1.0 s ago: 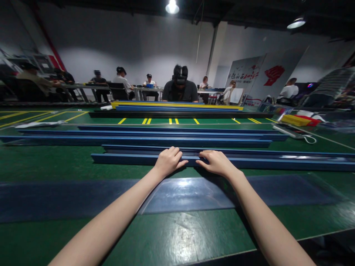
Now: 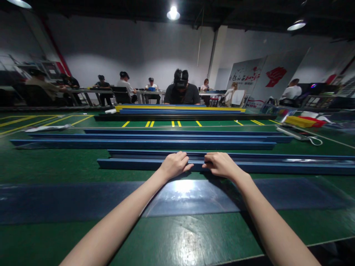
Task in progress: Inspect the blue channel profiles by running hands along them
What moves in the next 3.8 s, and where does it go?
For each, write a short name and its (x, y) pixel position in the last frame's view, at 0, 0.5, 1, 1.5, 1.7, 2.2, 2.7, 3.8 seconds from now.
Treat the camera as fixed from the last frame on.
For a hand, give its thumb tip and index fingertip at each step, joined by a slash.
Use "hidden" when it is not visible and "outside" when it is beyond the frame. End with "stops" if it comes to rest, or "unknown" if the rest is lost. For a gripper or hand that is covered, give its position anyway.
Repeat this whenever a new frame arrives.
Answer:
blue channel profile: (226, 163) (223, 161) (219, 162) (215, 163) stops
left hand: (192, 165)/(184, 163) (190, 166)/(183, 163) (171, 168)/(165, 164) (165, 168)/(160, 164) (165, 167)/(160, 165) (165, 167)/(161, 166) (163, 170)/(161, 167) (160, 170)/(159, 165)
right hand: (205, 165)/(208, 166) (203, 165)/(207, 166) (193, 166)/(200, 166) (180, 167)/(186, 166) (174, 166)/(180, 166) (176, 166)/(179, 168) (176, 168)/(180, 170) (175, 169)/(178, 167)

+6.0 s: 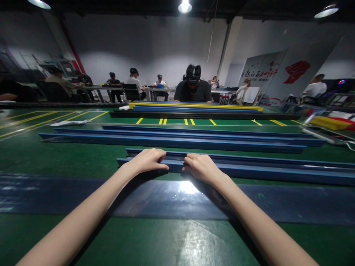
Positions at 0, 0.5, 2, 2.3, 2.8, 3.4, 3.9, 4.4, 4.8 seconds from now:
blue channel profile: (236, 166) (238, 166) (236, 167) (236, 167) (231, 167) (226, 165) stops
left hand: (168, 168)/(159, 163) (173, 167)/(165, 164) (152, 168)/(149, 163) (150, 168)/(147, 163) (142, 166)/(141, 163) (134, 166)/(136, 164) (127, 165)/(135, 165) (123, 164)/(133, 163) (130, 167)/(137, 162)
right hand: (184, 168)/(188, 166) (191, 167)/(196, 167) (191, 168)/(197, 169) (192, 167)/(194, 166) (184, 168)/(183, 167) (166, 167)/(170, 168) (160, 166)/(167, 168) (156, 166)/(160, 167) (152, 167)/(156, 167)

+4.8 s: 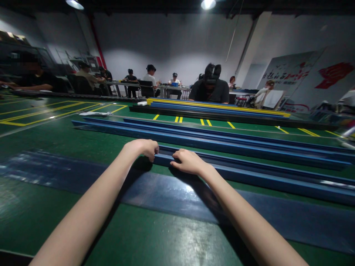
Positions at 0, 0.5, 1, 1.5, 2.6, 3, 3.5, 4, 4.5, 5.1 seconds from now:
blue channel profile: (250, 172) (264, 176) (276, 179) (280, 179) (251, 169) (234, 162) (222, 160) (213, 155) (211, 153) (217, 152)
left hand: (151, 161)/(156, 157) (173, 167)/(172, 163) (213, 174)/(208, 170) (242, 180)/(237, 175) (192, 162)/(190, 160) (215, 162)/(212, 159) (209, 160)/(210, 160) (206, 151)/(200, 151) (201, 144)/(198, 141) (200, 143)/(197, 140)
right hand: (172, 164)/(175, 164) (195, 167)/(199, 170) (234, 174)/(236, 177) (268, 178)/(264, 182) (263, 173)/(267, 175) (239, 165)/(243, 166) (253, 169)/(258, 169) (250, 161)/(255, 162) (247, 161)/(248, 150) (242, 155)/(240, 145)

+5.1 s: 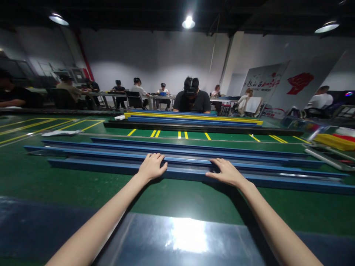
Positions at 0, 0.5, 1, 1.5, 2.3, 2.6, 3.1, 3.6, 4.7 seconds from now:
blue channel profile: (187, 169) (192, 164) (193, 162) (193, 164) (192, 167) stops
blue channel profile: (197, 149) (197, 149) (197, 149) (197, 149) (199, 148) (200, 148) (195, 148) (190, 133) (181, 177)
left hand: (166, 163)/(165, 159) (165, 157)/(164, 153) (164, 155)/(163, 153) (166, 156)/(165, 155) (185, 145)/(183, 140) (187, 145)/(183, 139) (187, 144)/(182, 139) (191, 132)/(182, 124) (173, 186)/(165, 168)
right hand: (207, 174)/(208, 161) (201, 166)/(205, 155) (201, 165)/(204, 154) (204, 166)/(206, 156) (197, 145)/(198, 141) (195, 146)/(198, 142) (195, 144)/(201, 143) (201, 135)/(208, 130) (189, 189)/(201, 175)

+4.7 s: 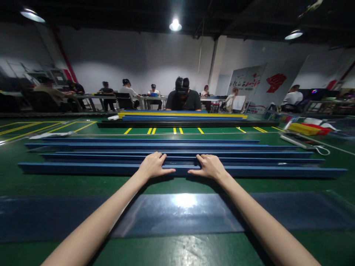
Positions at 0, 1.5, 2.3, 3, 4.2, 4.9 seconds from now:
blue channel profile: (180, 166) (171, 169) (154, 168) (146, 168) (142, 167) (135, 167)
left hand: (175, 170)/(166, 157) (204, 160)/(199, 161) (175, 161)/(170, 161) (188, 158)/(185, 161) (192, 157)/(188, 159) (189, 157)/(185, 161)
right hand: (189, 171)/(198, 161) (220, 171)/(218, 158) (210, 171)/(210, 158) (197, 171)/(198, 157) (214, 168)/(215, 157) (193, 169)/(198, 158)

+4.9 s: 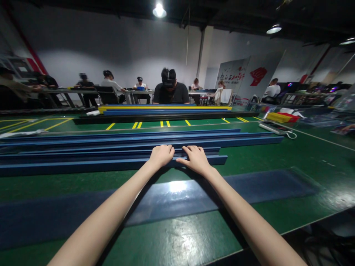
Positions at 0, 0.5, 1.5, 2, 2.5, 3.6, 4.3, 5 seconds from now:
blue channel profile: (114, 160) (113, 161) (115, 161) (120, 161) stops
clear plastic sleeve: (113, 208) (113, 208) (113, 208) (113, 208) (113, 208) (113, 208) (123, 208) (126, 187)
left hand: (173, 148)/(171, 152) (172, 148)/(170, 152) (172, 149)/(170, 153) (172, 148)/(170, 152) (173, 149)/(171, 153) (181, 193)/(182, 182) (179, 186)/(180, 183) (184, 163)/(186, 165)
right hand: (177, 159)/(183, 148) (193, 149)/(194, 149) (200, 150)/(201, 151) (200, 150)/(201, 151) (200, 152)/(201, 152) (200, 152)/(200, 151) (200, 152)/(200, 152) (207, 144)/(206, 149)

